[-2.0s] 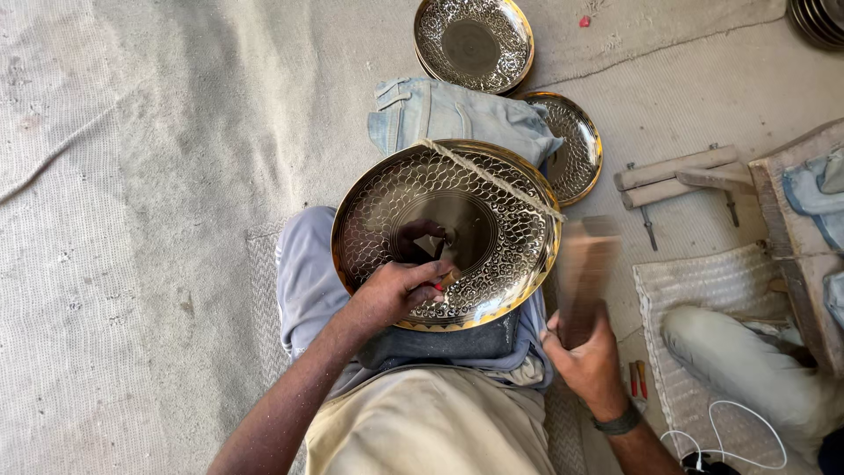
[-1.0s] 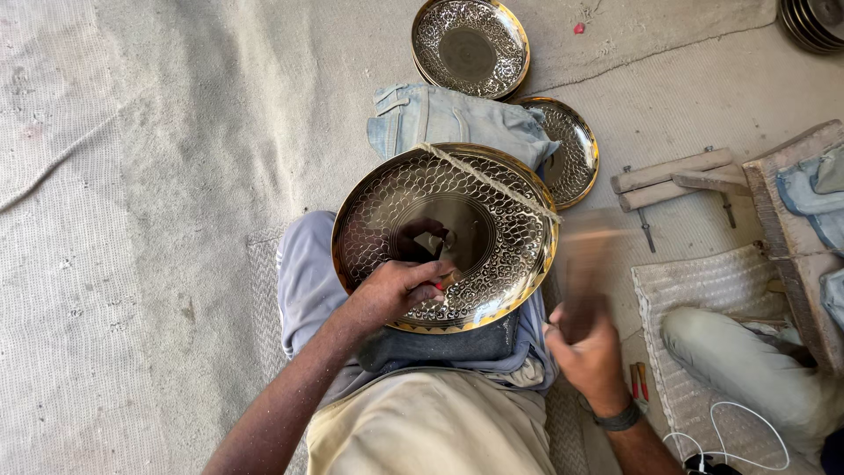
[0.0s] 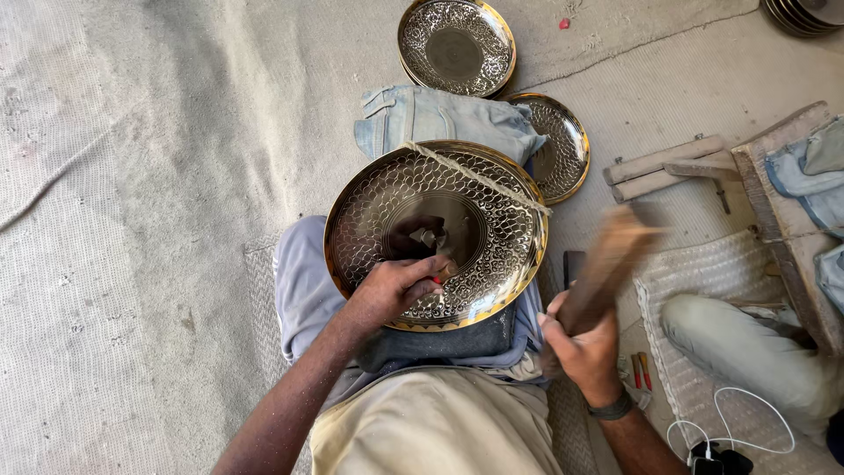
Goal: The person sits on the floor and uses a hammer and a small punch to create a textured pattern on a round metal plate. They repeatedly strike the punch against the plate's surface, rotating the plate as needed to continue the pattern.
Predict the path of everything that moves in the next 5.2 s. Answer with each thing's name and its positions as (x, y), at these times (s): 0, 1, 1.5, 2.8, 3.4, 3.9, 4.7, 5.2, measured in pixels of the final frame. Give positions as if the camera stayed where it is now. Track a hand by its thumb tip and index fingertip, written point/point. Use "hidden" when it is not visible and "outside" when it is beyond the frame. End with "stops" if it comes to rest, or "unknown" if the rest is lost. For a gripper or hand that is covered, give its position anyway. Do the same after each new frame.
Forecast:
wooden mallet stick: (600, 280) (559, 226) (548, 291) (578, 301) (548, 304) (562, 302) (568, 315) (526, 291)
small punch with red band: (439, 278) (403, 271) (435, 271) (459, 280) (459, 284) (460, 284) (458, 290) (423, 273)
left hand: (442, 291)/(450, 257) (414, 283)/(406, 252) (442, 285)/(441, 253) (459, 294)/(469, 259) (460, 298)/(475, 263) (460, 298)/(480, 266) (457, 301)/(482, 271) (435, 285)/(424, 265)
right hand: (544, 319)/(564, 285) (519, 267)/(554, 237) (541, 326)/(563, 298) (567, 335)/(581, 290) (565, 333)/(585, 290) (558, 343)/(581, 301) (550, 354)/(575, 311) (540, 332)/(554, 286)

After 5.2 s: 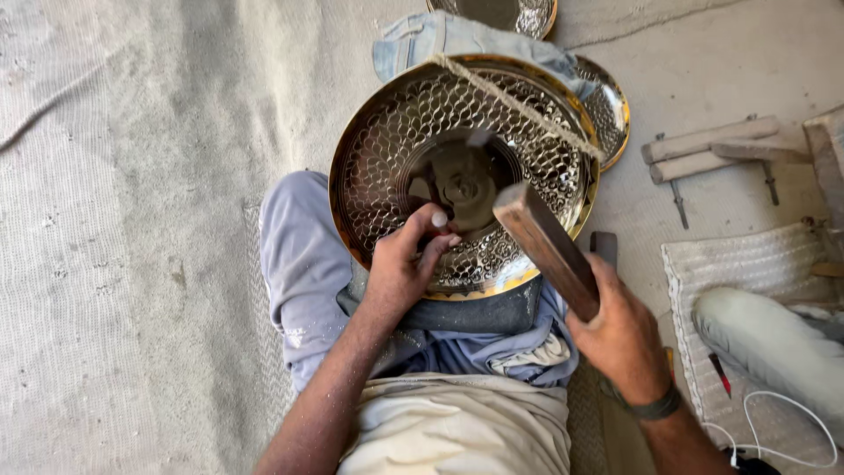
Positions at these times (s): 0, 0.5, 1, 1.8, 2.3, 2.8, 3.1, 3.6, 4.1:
wooden mallet stick: (557, 259) (553, 224) (567, 249) (557, 229) (569, 211) (619, 195) (644, 200) (628, 197) (569, 265)
right hand: (569, 308)/(591, 252) (591, 271)/(581, 199) (598, 277)/(583, 210) (593, 271)/(590, 199) (595, 266)/(584, 202) (593, 259)/(592, 200) (589, 261)/(600, 233) (589, 262)/(603, 198) (601, 293)/(592, 225)

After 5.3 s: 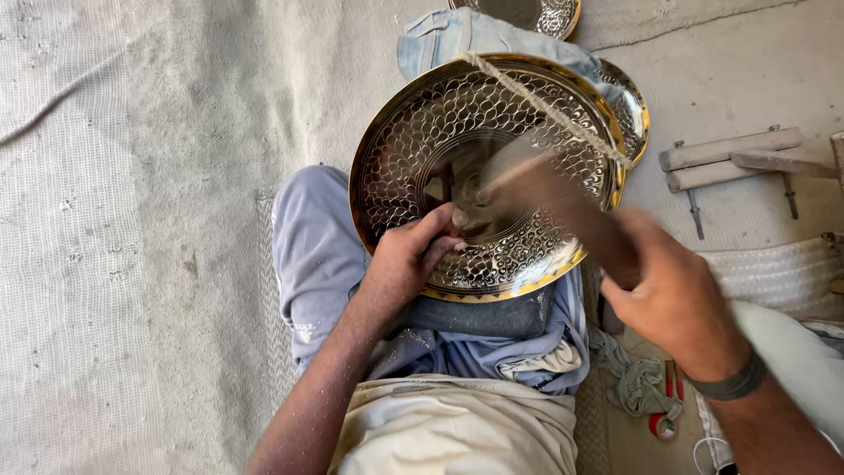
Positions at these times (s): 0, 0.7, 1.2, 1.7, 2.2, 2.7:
wooden mallet stick: (587, 227) (586, 254) (577, 251) (577, 253) (568, 252) (571, 257)
right hand: (597, 273)/(615, 214) (604, 274)/(613, 212) (600, 275)/(609, 229) (602, 281)/(606, 228) (602, 291)/(608, 235) (596, 284)/(602, 233)

